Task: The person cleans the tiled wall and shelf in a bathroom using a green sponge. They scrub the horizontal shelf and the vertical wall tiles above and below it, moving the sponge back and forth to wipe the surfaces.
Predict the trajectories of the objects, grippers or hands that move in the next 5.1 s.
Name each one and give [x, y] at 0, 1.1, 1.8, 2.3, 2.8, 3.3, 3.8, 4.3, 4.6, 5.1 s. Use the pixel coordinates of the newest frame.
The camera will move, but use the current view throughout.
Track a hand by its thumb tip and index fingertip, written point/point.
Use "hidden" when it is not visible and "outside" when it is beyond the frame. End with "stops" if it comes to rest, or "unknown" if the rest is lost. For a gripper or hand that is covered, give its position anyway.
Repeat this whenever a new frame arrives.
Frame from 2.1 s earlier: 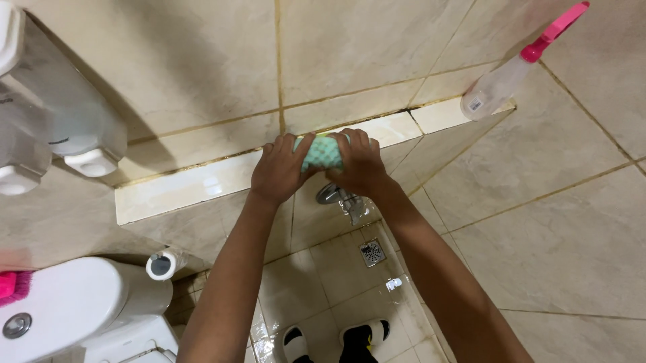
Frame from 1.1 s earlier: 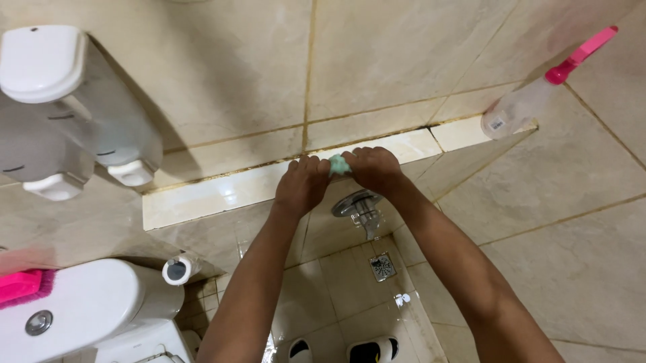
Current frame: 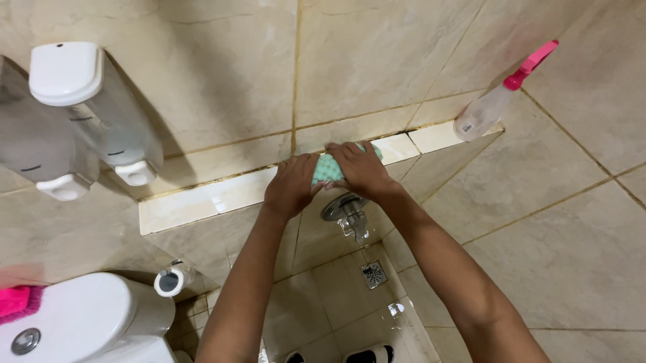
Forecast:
green sponge: [331, 167] [332, 171] [436, 138] [417, 145] [371, 157] [391, 156] [357, 154] [381, 148] [374, 149] [368, 157]
left hand: [324, 185]/[315, 154] [311, 179]/[314, 171] [331, 191]/[317, 154] [334, 194]/[316, 152] [336, 193]/[315, 152] [337, 191]/[314, 151] [338, 196]/[312, 152] [332, 191]/[308, 152] [337, 194]/[315, 152] [330, 189]/[308, 150]
right hand: [327, 187]/[328, 147] [339, 175]/[330, 166] [428, 151]/[433, 125] [408, 157]/[411, 137] [364, 176]/[364, 150] [397, 170]/[387, 146] [363, 169]/[351, 149] [387, 164]/[372, 140] [372, 169]/[364, 137] [374, 167]/[360, 146]

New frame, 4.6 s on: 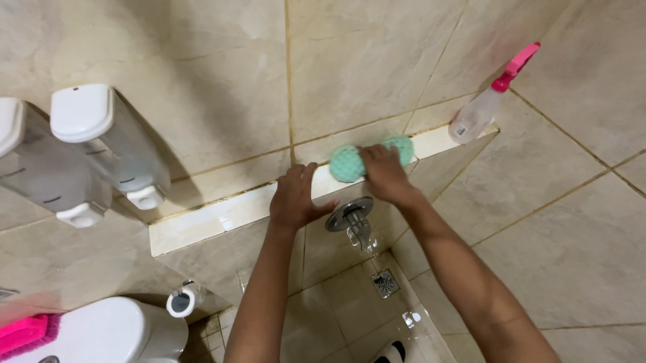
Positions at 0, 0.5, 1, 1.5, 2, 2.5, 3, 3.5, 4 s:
green sponge: [371, 157] [366, 165] [370, 156] [345, 163] [349, 161] [392, 149] [409, 134] [409, 148] [408, 150]
left hand: [337, 203]/[314, 164] [330, 198]/[307, 162] [330, 204]/[309, 165] [331, 199]/[316, 160] [331, 188]/[319, 165] [378, 170]/[371, 137] [395, 150]/[387, 139] [401, 169]/[394, 149] [397, 169]/[395, 147]
right hand: [371, 176]/[360, 147] [373, 175]/[357, 155] [371, 175]/[358, 152] [348, 183]/[335, 161] [352, 184]/[339, 155] [411, 155]/[398, 135] [432, 141]/[417, 124] [430, 154]/[414, 135] [428, 155]/[411, 138]

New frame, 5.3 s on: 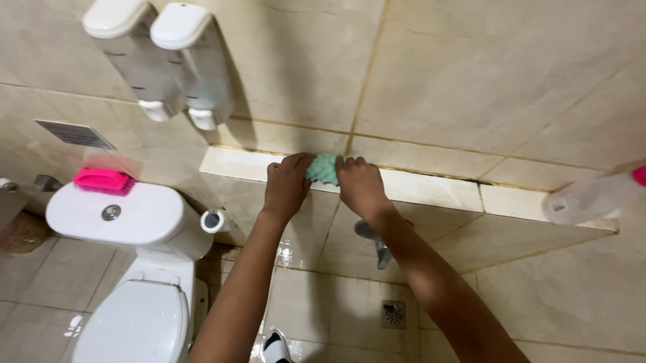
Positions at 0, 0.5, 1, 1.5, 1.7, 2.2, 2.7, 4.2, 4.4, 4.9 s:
green sponge: [323, 168] [255, 159] [249, 162] [334, 174] [376, 180] [468, 185] [486, 182] stops
clear spray bottle with pink trigger: [604, 194] [604, 194] [604, 194] [604, 194] [604, 194] [604, 194] [617, 183] [346, 128] [291, 130] [267, 137]
left hand: [309, 181]/[314, 157] [237, 169]/[235, 145] [233, 171]/[229, 145] [334, 184]/[336, 164] [380, 192]/[384, 171] [471, 201]/[479, 183] [565, 222]/[572, 175] [343, 171]/[333, 134] [287, 167]/[270, 132] [256, 161]/[244, 130]
right hand: [349, 184]/[342, 161] [274, 169]/[269, 150] [271, 171]/[258, 150] [372, 188]/[357, 167] [420, 197]/[406, 175] [515, 211]/[507, 183] [585, 216]/[622, 191] [342, 168]/[369, 124] [292, 167]/[308, 124] [279, 170]/[281, 134]

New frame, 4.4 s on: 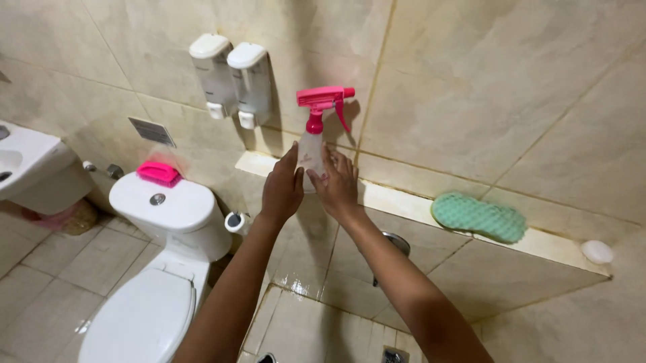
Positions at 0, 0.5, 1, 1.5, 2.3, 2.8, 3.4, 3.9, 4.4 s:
green sponge: [478, 217] [478, 217] [478, 217] [475, 224] [478, 229] [482, 233] [476, 228] [517, 242] [530, 246]
clear spray bottle with pink trigger: [312, 146] [293, 152] [303, 158] stops
left hand: [303, 170]/[295, 141] [282, 167]/[277, 142] [345, 181]/[340, 159] [489, 234]/[487, 206] [498, 243]/[493, 216] [496, 245]/[493, 215] [491, 241]/[494, 220] [529, 255]/[533, 234] [538, 260]/[546, 239]
right hand: [308, 174]/[325, 142] [298, 179]/[305, 150] [347, 187]/[351, 158] [485, 236]/[501, 214] [493, 249]/[498, 221] [505, 252]/[501, 223] [520, 255]/[506, 227] [570, 270]/[551, 238] [570, 271]/[559, 241]

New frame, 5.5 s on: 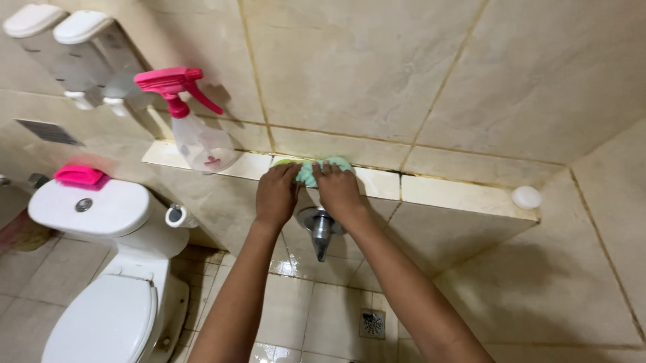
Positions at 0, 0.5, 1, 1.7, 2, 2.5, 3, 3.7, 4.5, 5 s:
green sponge: [309, 171] [376, 180] [477, 188] [437, 193] [397, 185] [341, 185] [292, 173] [399, 183] [484, 191] [460, 187]
left hand: [300, 185]/[301, 165] [364, 193]/[366, 174] [462, 200]/[466, 181] [425, 207]/[432, 185] [384, 199]/[389, 177] [329, 197]/[331, 175] [281, 190]/[281, 167] [383, 196]/[388, 176] [471, 201]/[475, 183] [448, 200]/[453, 180]
right hand: [330, 187]/[318, 163] [397, 196]/[381, 173] [496, 207]/[483, 181] [452, 212]/[445, 188] [412, 201]/[403, 181] [360, 196]/[350, 177] [314, 191]/[301, 168] [416, 204]/[404, 179] [500, 208]/[491, 184] [476, 206]/[470, 181]

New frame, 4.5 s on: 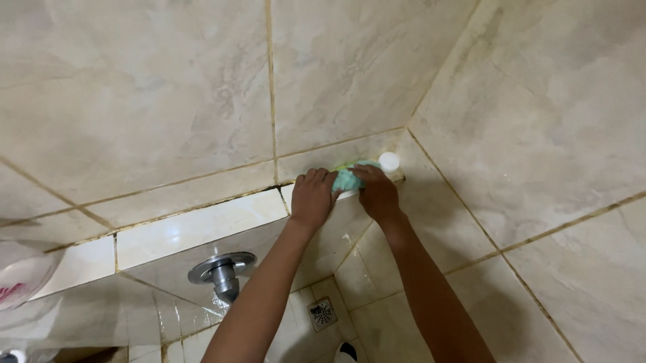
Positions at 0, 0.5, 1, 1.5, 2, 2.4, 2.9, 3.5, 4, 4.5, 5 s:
green sponge: [346, 178] [325, 184] [236, 209] [158, 242] [129, 251] [115, 204] outside [88, 158] [121, 197] [122, 133] [164, 17]
left hand: [339, 193]/[336, 175] [319, 201]/[315, 181] [227, 229]/[220, 207] [149, 265]/[136, 241] [120, 273]/[100, 245] [89, 232]/[77, 203] outside [60, 186]/[37, 157] [102, 226]/[89, 195] [98, 168]/[71, 131] [124, 52]/[119, 14]
right hand: [365, 188]/[350, 169] [345, 195]/[331, 175] [262, 216]/[244, 197] [195, 247]/[169, 228] [162, 256]/[136, 233] [161, 210]/[125, 184] [82, 51]/outside [156, 170]/[101, 148] [172, 205]/[127, 186] [179, 145]/[135, 109] [241, 59]/[189, 4]

